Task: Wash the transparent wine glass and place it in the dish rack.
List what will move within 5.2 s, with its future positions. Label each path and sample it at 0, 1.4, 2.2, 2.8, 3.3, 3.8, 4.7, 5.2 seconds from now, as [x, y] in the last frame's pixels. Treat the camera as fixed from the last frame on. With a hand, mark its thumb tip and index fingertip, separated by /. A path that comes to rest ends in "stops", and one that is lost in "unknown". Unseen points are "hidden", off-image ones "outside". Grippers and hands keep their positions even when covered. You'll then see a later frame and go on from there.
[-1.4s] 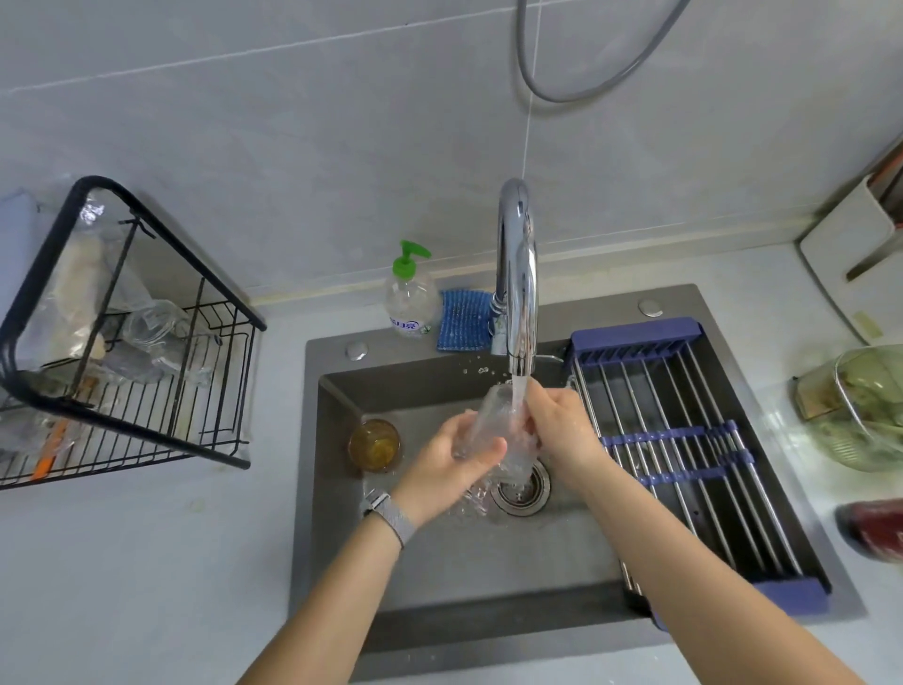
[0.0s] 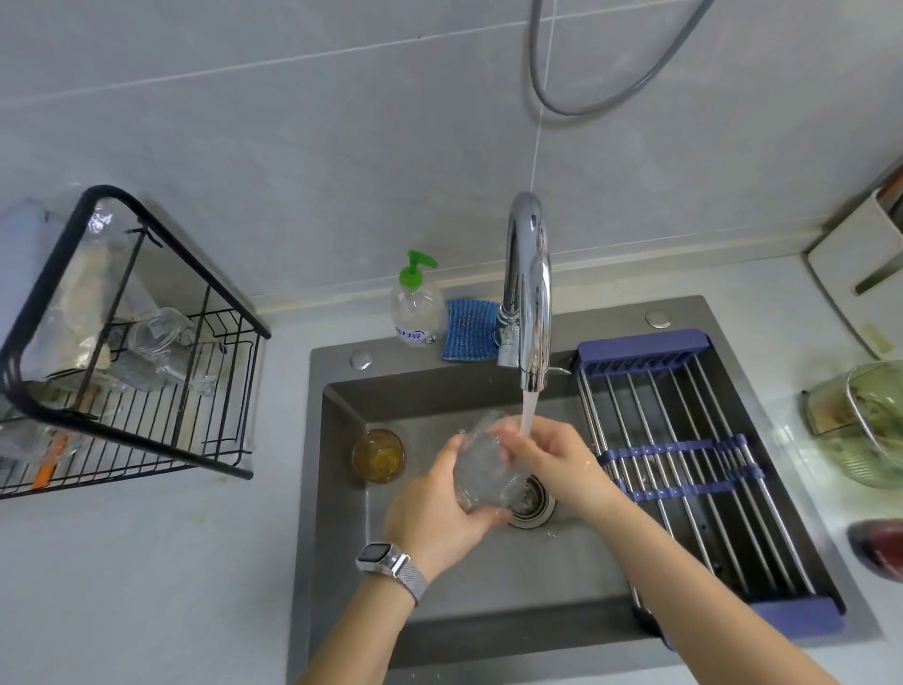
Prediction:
transparent ribbed wine glass: [488, 468] [539, 439] [550, 453] [565, 449] [540, 446] [517, 436] [516, 464] [513, 458]
left hand: [513, 503]/[468, 429] [519, 449]/[518, 449] [530, 429]/[532, 413] [495, 412]/[501, 423] [569, 491]/[545, 412] [554, 492]/[526, 434] [544, 512]/[537, 461] [542, 507]/[541, 447]
right hand: [499, 429]/[489, 433] [548, 392]/[576, 392] [575, 404]/[581, 406] [590, 411]/[611, 414] [537, 405]/[566, 389] [560, 386]/[514, 401] [513, 386]/[548, 442] [498, 409]/[553, 452]

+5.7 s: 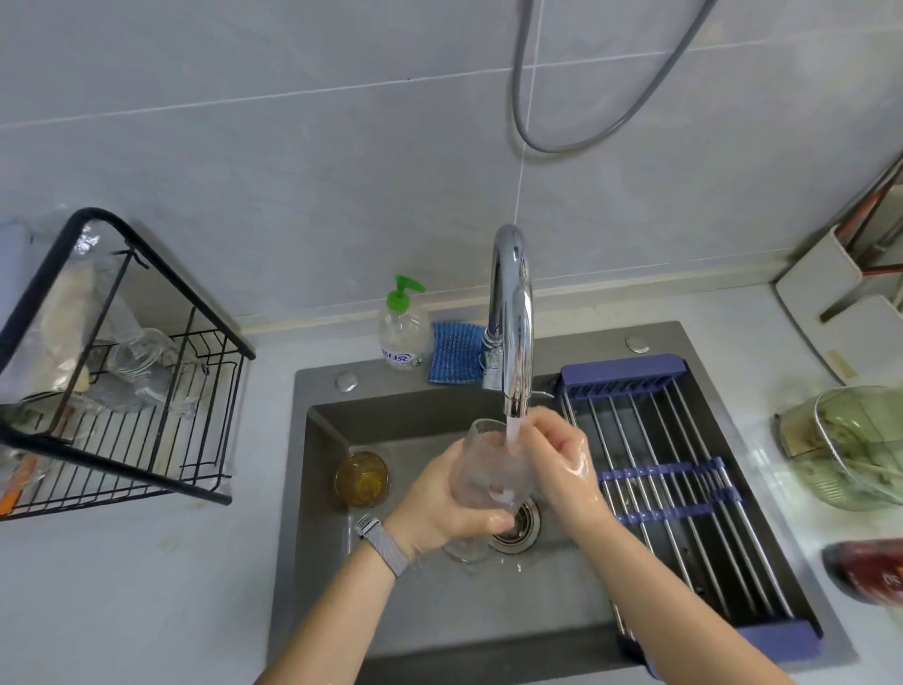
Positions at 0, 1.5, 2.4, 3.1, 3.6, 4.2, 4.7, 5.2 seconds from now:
transparent ribbed wine glass: [491, 473] [487, 492] [491, 492] [486, 477] [483, 486] [478, 474] [494, 509] [469, 530]
left hand: [514, 519]/[504, 446] [492, 531]/[476, 452] [498, 545]/[482, 479] [449, 431]/[454, 449] [471, 502]/[494, 510] [473, 496]/[496, 495] [475, 472]/[478, 457] [454, 472]/[496, 514]
right hand: [507, 431]/[506, 438] [496, 491]/[483, 485] [525, 454]/[519, 474] [506, 505]/[489, 492] [506, 453]/[495, 469] [496, 457]/[471, 435] [505, 453]/[462, 469] [446, 518]/[467, 501]

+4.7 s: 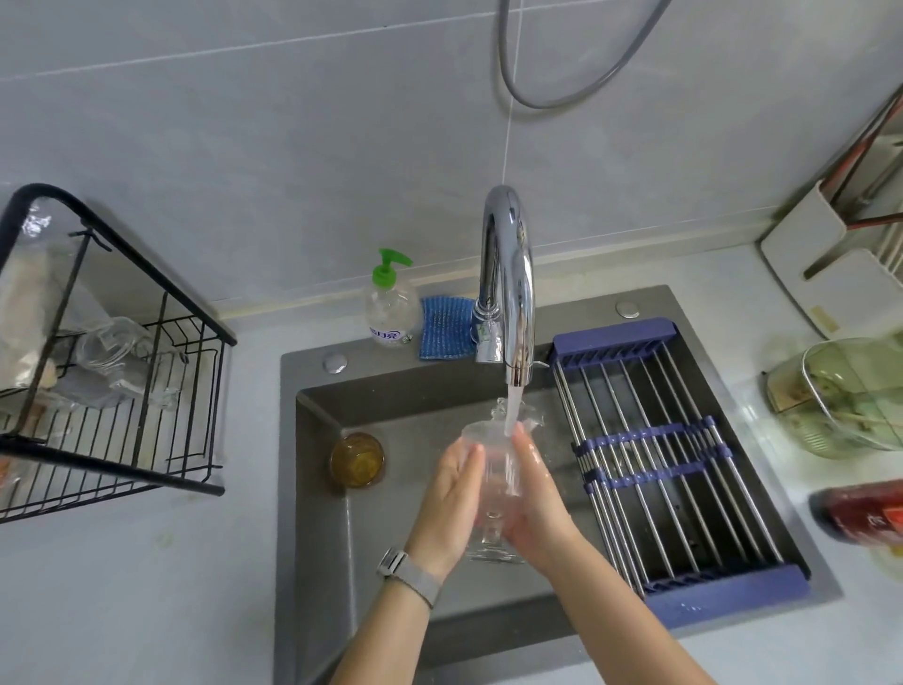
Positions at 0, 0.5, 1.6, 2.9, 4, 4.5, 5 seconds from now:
transparent ribbed wine glass: [497, 480] [472, 502] [506, 559] [403, 535] [469, 518] [264, 611] outside
chrome faucet lever: [540, 364] [540, 364] [540, 364] [524, 354] stops
left hand: [475, 445]/[477, 431] [454, 447]/[498, 485] [475, 557]/[497, 576] [387, 501]/[412, 503] [384, 578]/[383, 560] [341, 616]/[273, 556] outside
right hand: [505, 424]/[462, 444] [449, 493]/[467, 474] [517, 544]/[537, 541] [570, 357]/[566, 356] [487, 481]/[488, 476] [233, 603]/[192, 597] [66, 573]/[59, 581]

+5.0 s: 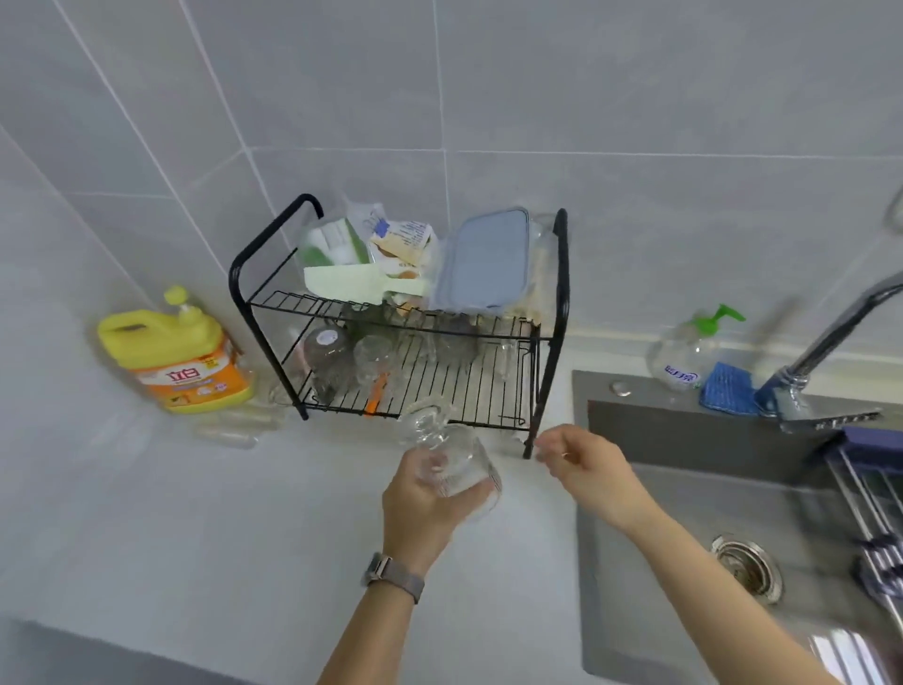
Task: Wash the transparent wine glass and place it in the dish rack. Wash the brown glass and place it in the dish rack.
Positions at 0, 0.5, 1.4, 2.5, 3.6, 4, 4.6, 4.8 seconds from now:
transparent ribbed wine glass: [451, 455] [404, 366] [429, 359] [429, 370] stops
brown glass tumbler: [613, 481] [613, 481] [613, 481] [613, 481] [617, 478] [740, 514] outside outside
left hand: [494, 491]/[453, 457] [436, 389]/[404, 371] [452, 390]/[414, 365] [677, 571]/[668, 541] [623, 520]/[622, 495] [673, 534]/[679, 515] [851, 537]/[867, 554] [860, 547]/[885, 563]
right hand: [542, 445]/[532, 449] [492, 460]/[483, 452] [490, 492]/[478, 479] [725, 602]/[718, 580] [606, 508]/[624, 453] [731, 538]/[751, 476] outside/[858, 553] [884, 556]/[836, 580]

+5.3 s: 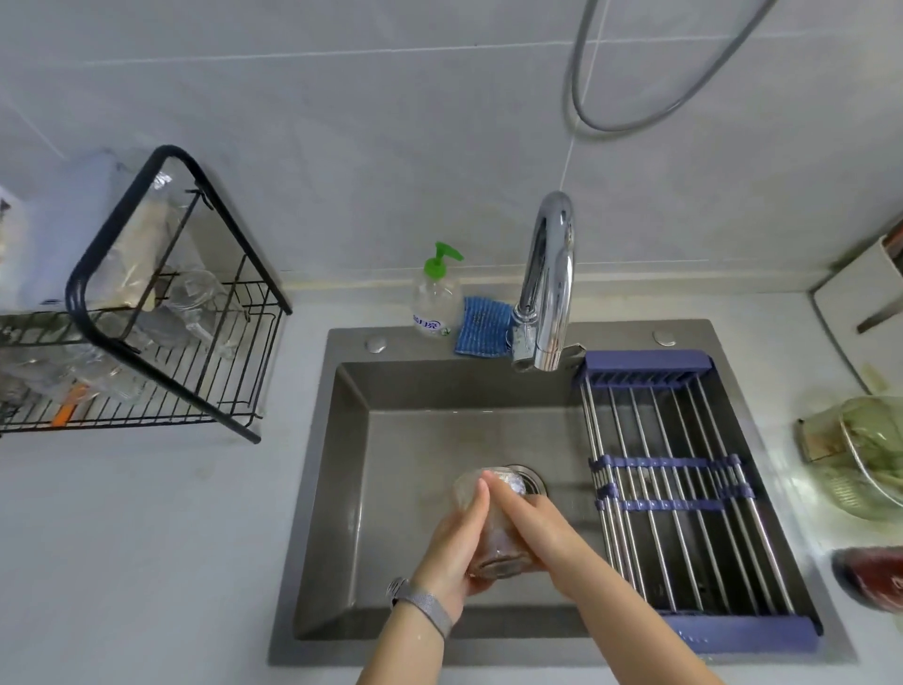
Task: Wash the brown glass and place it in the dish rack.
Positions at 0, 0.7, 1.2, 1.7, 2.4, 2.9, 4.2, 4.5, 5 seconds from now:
brown glass tumbler: [495, 523] [516, 468] [533, 440] [528, 441] [505, 441] [515, 454] [490, 421] [502, 431] [504, 434]
left hand: [488, 478]/[511, 508] [539, 468]/[528, 457] [562, 495]/[519, 412] [495, 419]/[550, 436] [491, 407]/[525, 430] [499, 410]/[527, 425] [483, 400]/[501, 407] [480, 403]/[505, 412] [475, 408]/[503, 415]
right hand: [475, 472]/[479, 518] [547, 383]/[551, 365] [516, 455]/[514, 426] [512, 451]/[521, 413] [501, 521]/[500, 485] [523, 505]/[524, 513] [484, 417]/[507, 437] [492, 388]/[491, 433] [494, 401]/[516, 453]

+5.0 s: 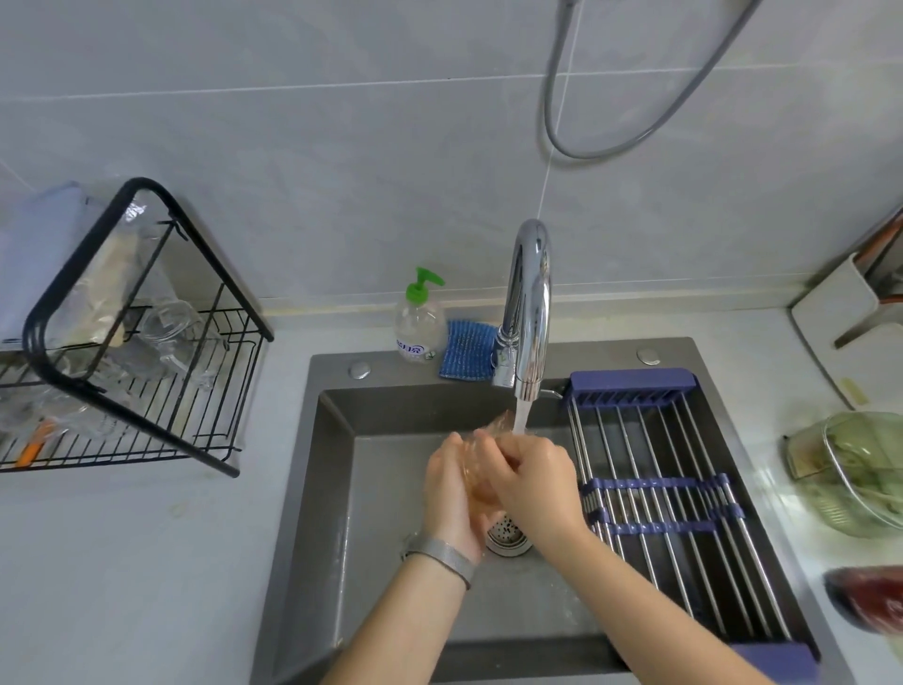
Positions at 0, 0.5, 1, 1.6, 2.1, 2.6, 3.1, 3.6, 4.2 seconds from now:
brown glass tumbler: [488, 463] [491, 467] [492, 467] [499, 473] [479, 488] [476, 477] [482, 459] [487, 471] [490, 464]
left hand: [459, 436]/[489, 442] [476, 421]/[486, 426] [484, 447]/[511, 452] [486, 442]/[526, 459] [471, 454]/[506, 483] [445, 441]/[502, 466] [459, 434]/[505, 459] [460, 444]/[505, 459] [460, 420]/[471, 431]
right hand: [477, 431]/[500, 483] [494, 422]/[499, 473] [472, 445]/[499, 480] [479, 459]/[520, 494] [470, 500]/[486, 503] [474, 478]/[519, 504] [469, 444]/[516, 482] [470, 466]/[527, 485] [493, 427]/[506, 462]

